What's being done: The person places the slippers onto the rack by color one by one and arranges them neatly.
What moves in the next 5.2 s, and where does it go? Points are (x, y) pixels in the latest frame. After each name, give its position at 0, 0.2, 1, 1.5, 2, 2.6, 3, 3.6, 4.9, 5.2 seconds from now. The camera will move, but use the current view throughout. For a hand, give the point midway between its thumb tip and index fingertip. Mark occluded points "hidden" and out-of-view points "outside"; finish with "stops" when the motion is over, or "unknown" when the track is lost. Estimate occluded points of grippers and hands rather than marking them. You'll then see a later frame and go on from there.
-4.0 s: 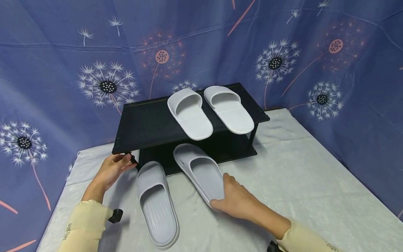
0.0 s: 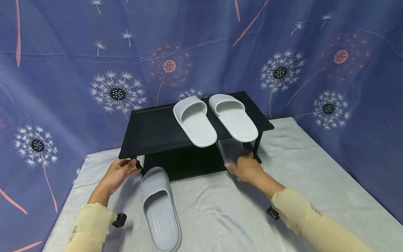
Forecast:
right hand: (241, 160) (237, 161) (217, 179) (205, 195) (194, 206) (180, 217) (175, 225) (168, 234) (162, 233) (167, 230)

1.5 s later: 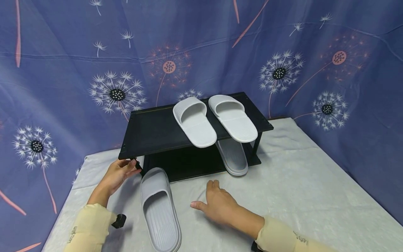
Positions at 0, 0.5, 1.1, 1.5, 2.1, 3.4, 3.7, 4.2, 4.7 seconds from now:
gray slipper: (160, 209) (160, 209) (160, 209) (160, 209) (158, 209) (155, 209) (157, 209) (159, 206) (165, 202)
right hand: (205, 195) (193, 206) (179, 218) (174, 225) (168, 235) (162, 234) (167, 231) (176, 227) (186, 222)

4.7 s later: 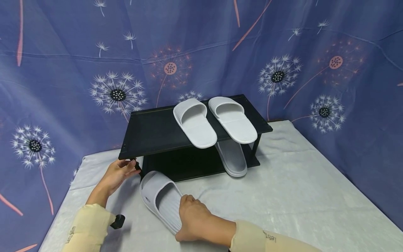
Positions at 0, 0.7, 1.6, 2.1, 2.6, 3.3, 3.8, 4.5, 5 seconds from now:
gray slipper: (165, 202) (173, 184) (184, 167) (189, 161) (194, 155) stops
right hand: (186, 222) (193, 204) (198, 183) (200, 175) (204, 164) (203, 163) (202, 167) (200, 168) (200, 162)

